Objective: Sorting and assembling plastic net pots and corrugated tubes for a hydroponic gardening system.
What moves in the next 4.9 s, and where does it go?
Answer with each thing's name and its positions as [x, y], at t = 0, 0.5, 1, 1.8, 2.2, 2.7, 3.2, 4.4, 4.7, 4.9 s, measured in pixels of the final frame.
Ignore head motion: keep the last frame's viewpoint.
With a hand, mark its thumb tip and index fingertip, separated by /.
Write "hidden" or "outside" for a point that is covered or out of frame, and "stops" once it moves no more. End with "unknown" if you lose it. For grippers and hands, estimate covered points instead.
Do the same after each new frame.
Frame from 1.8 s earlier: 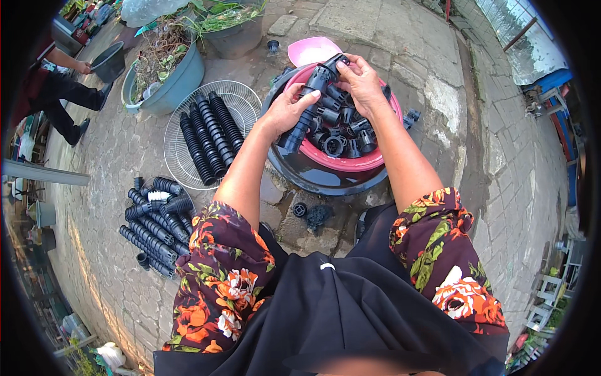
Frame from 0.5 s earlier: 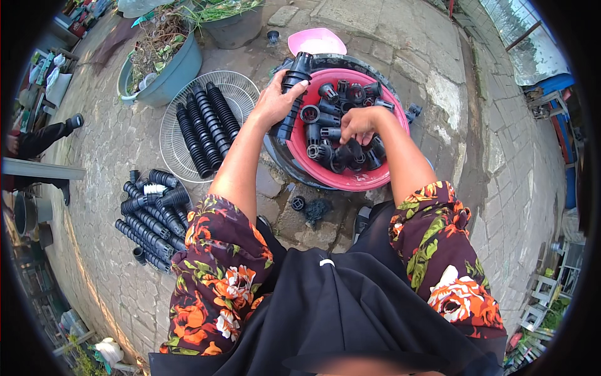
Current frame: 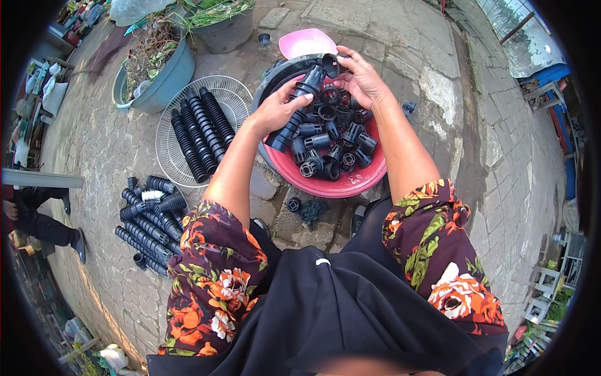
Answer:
long stack of black net pots: [297, 107] [292, 97] [277, 98] [274, 93] [268, 99] [274, 115] [271, 99] [275, 110] [274, 99] [269, 101]
red plastic basin: [328, 137] [328, 137] [312, 130] [310, 120] [313, 115] [318, 107] [328, 101] [343, 114] stops
left hand: [315, 98]/[303, 81] [305, 89]/[289, 74] [286, 87]/[268, 75] [283, 86]/[265, 73] [278, 92]/[261, 78] [287, 120]/[273, 95] [279, 103]/[263, 81] [278, 121]/[269, 98] [282, 106]/[270, 86] [276, 108]/[263, 87]
right hand: [342, 57]/[340, 50] [327, 98]/[317, 89] [311, 134]/[312, 121] [293, 138]/[281, 133] [288, 110]/[292, 108] [316, 96]/[282, 65] [312, 109]/[295, 97] [320, 75]/[314, 71] [315, 81]/[311, 63] [313, 105]/[303, 95]

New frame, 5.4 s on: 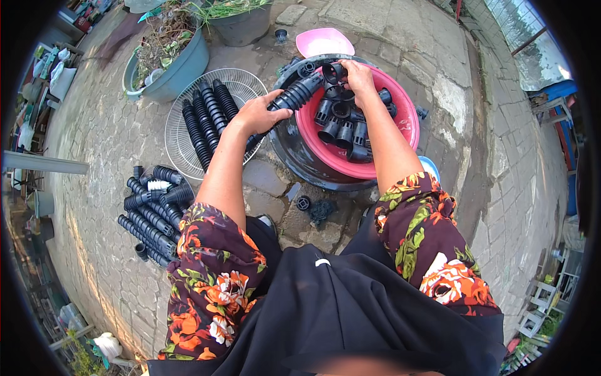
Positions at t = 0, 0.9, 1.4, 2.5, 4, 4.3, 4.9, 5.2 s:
red plastic basin: [357, 119] [358, 126] [354, 127] [353, 127] [357, 123] [354, 125] [341, 133] [336, 131]
right hand: [338, 65]/[336, 63] [337, 101]/[336, 94] [341, 74]/[348, 64] [328, 106]/[332, 95] [337, 93]/[344, 81] [330, 101]/[332, 84] [339, 55]/[330, 58] [325, 92]/[330, 82]

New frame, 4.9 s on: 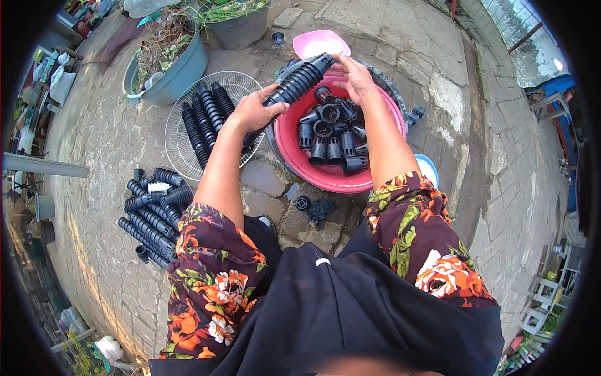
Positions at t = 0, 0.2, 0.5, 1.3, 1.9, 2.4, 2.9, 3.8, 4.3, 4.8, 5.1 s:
red plastic basin: [341, 133] [336, 131] [334, 130] [334, 133] [335, 130] [343, 132] [353, 130] [356, 115] [358, 110] [356, 126] [346, 134]
right hand: [339, 55]/[330, 58] [325, 92]/[331, 82] [312, 106]/[324, 97] [345, 61]/[338, 62] [313, 125]/[319, 106] [351, 64]/[358, 64] [326, 92]/[344, 85] [340, 85]/[328, 73] [343, 108]/[340, 101] [340, 95]/[346, 97] [347, 74]/[352, 64]

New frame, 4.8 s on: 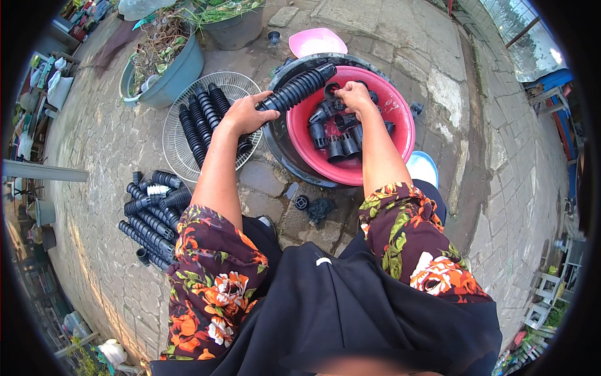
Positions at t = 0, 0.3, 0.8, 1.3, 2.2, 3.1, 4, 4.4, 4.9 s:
long stack of black net pots: [285, 100] [283, 96] [280, 95] [280, 98] [288, 105] [276, 90] [282, 92] [281, 94] [282, 106]
red plastic basin: [350, 124] [340, 132] [340, 132] [327, 130] [326, 124] [325, 120] [342, 128] [351, 128] [345, 121]
right hand: [334, 93]/[340, 95] [340, 72]/[345, 62] [344, 64]/[340, 51] [317, 107]/[332, 108] [348, 81]/[354, 80] [308, 105]/[314, 95] [344, 70]/[337, 68] [344, 89]/[343, 82] [355, 65]/[348, 51]

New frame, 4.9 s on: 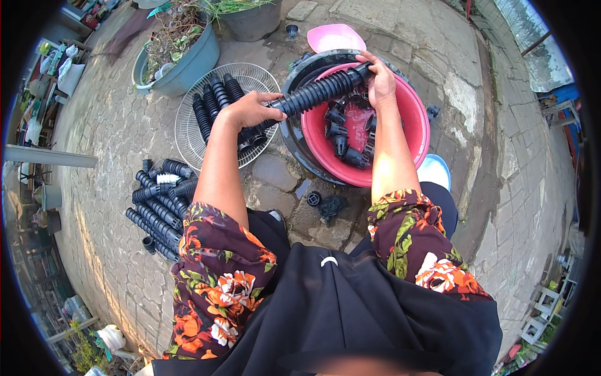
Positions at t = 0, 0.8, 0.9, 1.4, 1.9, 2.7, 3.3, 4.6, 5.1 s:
long stack of black net pots: [300, 102] [195, 117] [194, 121] [206, 132] [206, 130] [197, 141] stops
red plastic basin: [365, 125] [365, 125] [365, 125] [365, 125] [365, 125] [368, 107] [352, 106] [353, 135] [353, 135]
left hand: [284, 118]/[281, 99] [197, 127]/[193, 129] [199, 131]/[197, 134] [220, 131]/[215, 133] [228, 137]/[220, 142] [313, 75]/[292, 70] [314, 99]/[309, 108] [306, 96]/[307, 101] [298, 89]/[303, 98]
right hand: [374, 64]/[367, 50] [211, 140]/[223, 120] [206, 172]/[212, 137] [230, 169]/[227, 143] [244, 165]/[233, 147] [362, 97]/[365, 94] [348, 131]/[358, 120] [345, 111]/[349, 107] [357, 94]/[353, 94]

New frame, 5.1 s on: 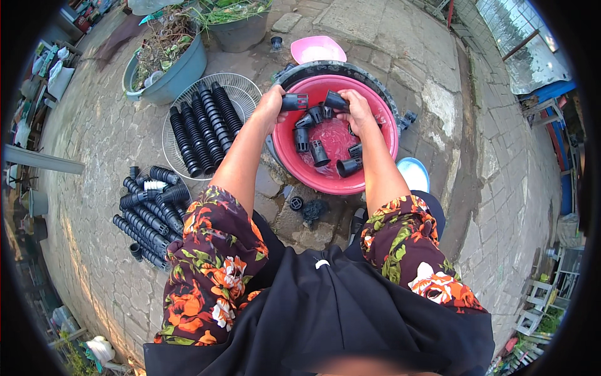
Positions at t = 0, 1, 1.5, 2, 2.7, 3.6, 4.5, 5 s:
red plastic basin: [334, 134] [337, 134] [323, 129] stops
short stack of black net pots: [292, 102] [298, 86] [286, 94] [258, 90] [227, 99] [224, 97] [294, 69] [287, 78]
black net pot: [296, 203] [296, 203] [296, 203] [296, 203] hidden [240, 143] [328, 67] hidden
black net pot: [319, 153] [319, 153] [325, 89] [246, 90] hidden hidden hidden hidden
black net pot: [349, 166] [349, 166] [349, 166] [349, 166] [349, 166] [349, 166] [349, 166] [316, 134]
left hand: [285, 90]/[289, 99] [276, 70]/[281, 79] [268, 78]/[273, 90] [232, 88]/[234, 99] [203, 96]/[210, 109] [204, 93]/[209, 105] [270, 59]/[274, 71] [263, 67]/[267, 79]
right hand: [340, 96]/[336, 96] [321, 115]/[328, 113] [320, 88]/[335, 83] [250, 89]/[270, 74] [271, 197]/[272, 187] [259, 130]/[260, 133] [349, 66]/[342, 70] [316, 143]/[319, 117]

